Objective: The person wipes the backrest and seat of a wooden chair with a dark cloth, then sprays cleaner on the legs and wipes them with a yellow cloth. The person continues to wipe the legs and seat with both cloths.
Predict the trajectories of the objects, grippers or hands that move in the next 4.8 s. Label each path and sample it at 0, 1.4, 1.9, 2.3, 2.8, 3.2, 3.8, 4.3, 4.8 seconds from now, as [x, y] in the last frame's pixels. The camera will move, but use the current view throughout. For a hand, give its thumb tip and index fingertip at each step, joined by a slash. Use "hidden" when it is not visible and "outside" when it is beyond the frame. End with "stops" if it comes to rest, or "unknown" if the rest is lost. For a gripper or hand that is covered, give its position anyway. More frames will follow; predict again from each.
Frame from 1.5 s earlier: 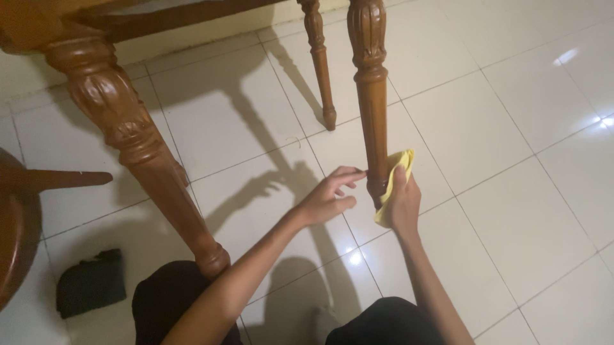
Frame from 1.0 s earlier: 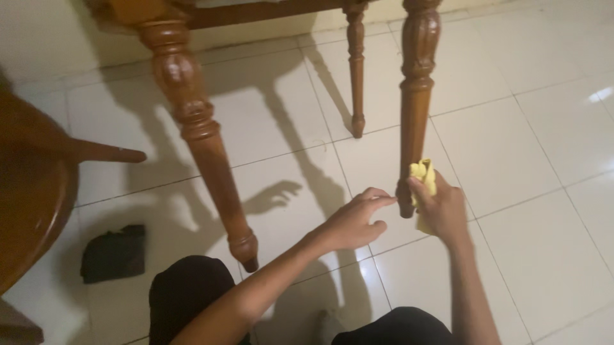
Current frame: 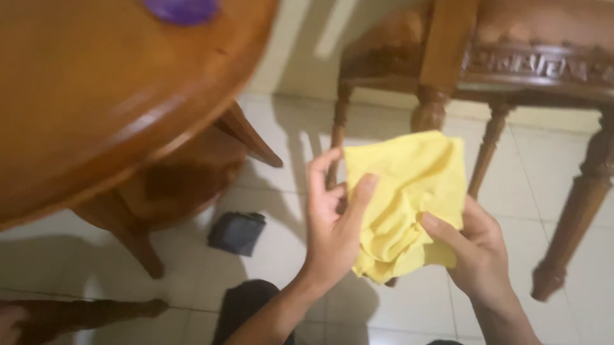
yellow cloth: [405, 204] [129, 77] [129, 77] hidden hidden hidden hidden hidden hidden
dark grey cloth with yellow lining: [236, 233] [236, 233] [245, 226] [290, 237] [409, 235] [414, 187] [457, 106] [425, 123] [419, 123]
left hand: [369, 182]/[354, 153] [215, 242]/[217, 231] [263, 236]/[252, 230] [276, 238]/[283, 234] [345, 181]/[346, 176] [428, 87]/[415, 109] [413, 80]/[414, 99] [403, 72]/[412, 96] [407, 122]/[405, 102]
right hand: [428, 224]/[427, 191] [346, 178]/[340, 171] [290, 247]/[289, 242] [307, 248]/[298, 240] [399, 263]/[427, 229] [391, 207]/[423, 180] [436, 123]/[456, 101] [430, 122]/[462, 98] [405, 138]/[446, 105]

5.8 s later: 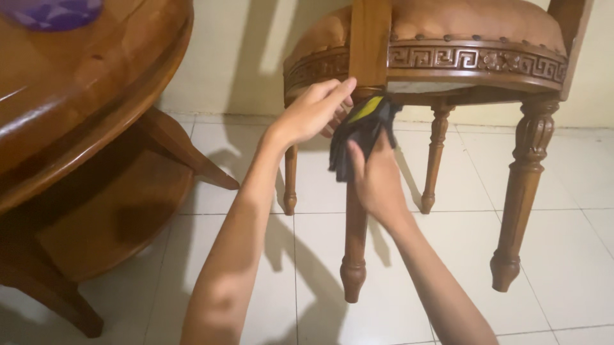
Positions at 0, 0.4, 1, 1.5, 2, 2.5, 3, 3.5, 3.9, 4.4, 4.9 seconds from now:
dark grey cloth with yellow lining: [362, 134] [353, 236] [354, 140] [352, 142] [361, 171] [358, 186] [366, 133] [374, 137] [373, 119] [360, 182] [359, 158]
left hand: [351, 83]/[348, 107] [356, 120]/[346, 101] [342, 116]/[346, 105] [359, 120]/[349, 118] [359, 121]/[348, 114] [358, 122]/[345, 114] [348, 123]/[343, 113] [355, 122]/[341, 115] [352, 117]/[345, 104] [359, 117]/[345, 104] [360, 116]/[350, 99]
right hand: [352, 143]/[370, 123] [350, 249]/[358, 230] [361, 140]/[372, 106] [357, 145]/[381, 109] [360, 183]/[387, 156] [363, 186]/[366, 168] [363, 132]/[372, 110] [379, 138]/[381, 113] [383, 95]/[374, 93] [372, 181]/[364, 170] [375, 141]/[357, 147]

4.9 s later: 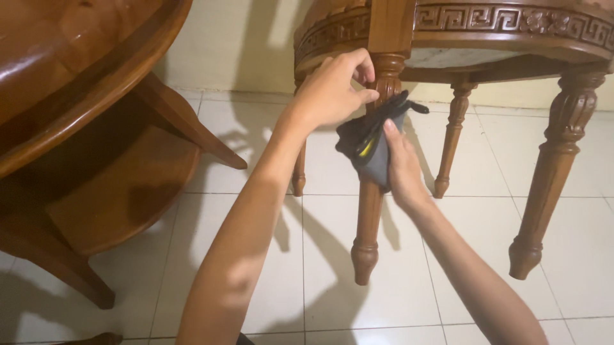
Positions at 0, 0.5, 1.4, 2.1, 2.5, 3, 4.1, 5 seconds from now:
dark grey cloth with yellow lining: [372, 142] [384, 98] [369, 176] [371, 147] [370, 150] [364, 180] [361, 189] [366, 181]
left hand: [377, 96]/[366, 77] [367, 90]/[372, 69] [374, 93]/[357, 86] [374, 104]/[367, 83] [369, 104]/[352, 75] [376, 107]/[372, 87] [376, 101]/[356, 75] [387, 114]/[379, 117]
right hand: [391, 123]/[370, 130] [402, 67]/[377, 74] [371, 170]/[363, 162] [387, 129]/[363, 125] [363, 135]/[368, 131] [370, 177]/[360, 165] [370, 183]/[351, 173] [372, 176]/[350, 169]

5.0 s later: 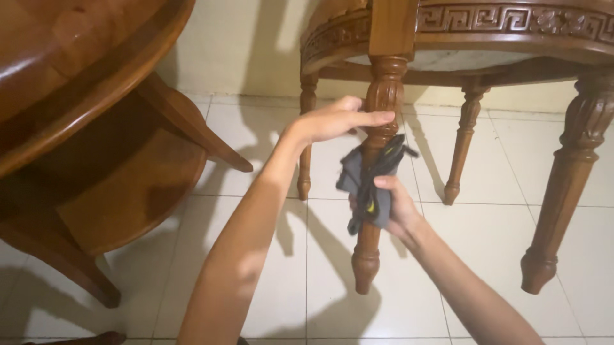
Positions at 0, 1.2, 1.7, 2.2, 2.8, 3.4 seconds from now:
dark grey cloth with yellow lining: [369, 184] [373, 186] [378, 162] [376, 156] [361, 235] [361, 262]
left hand: [389, 117]/[382, 120] [384, 117]/[390, 110] [384, 115]/[392, 112] [383, 115]/[392, 114] [378, 112]/[383, 106] [375, 110]/[381, 104]
right hand: [375, 179]/[353, 172] [391, 174]/[367, 167] [384, 151]/[371, 146] [361, 152]/[370, 144] [370, 239]/[362, 216] [359, 264]/[349, 240]

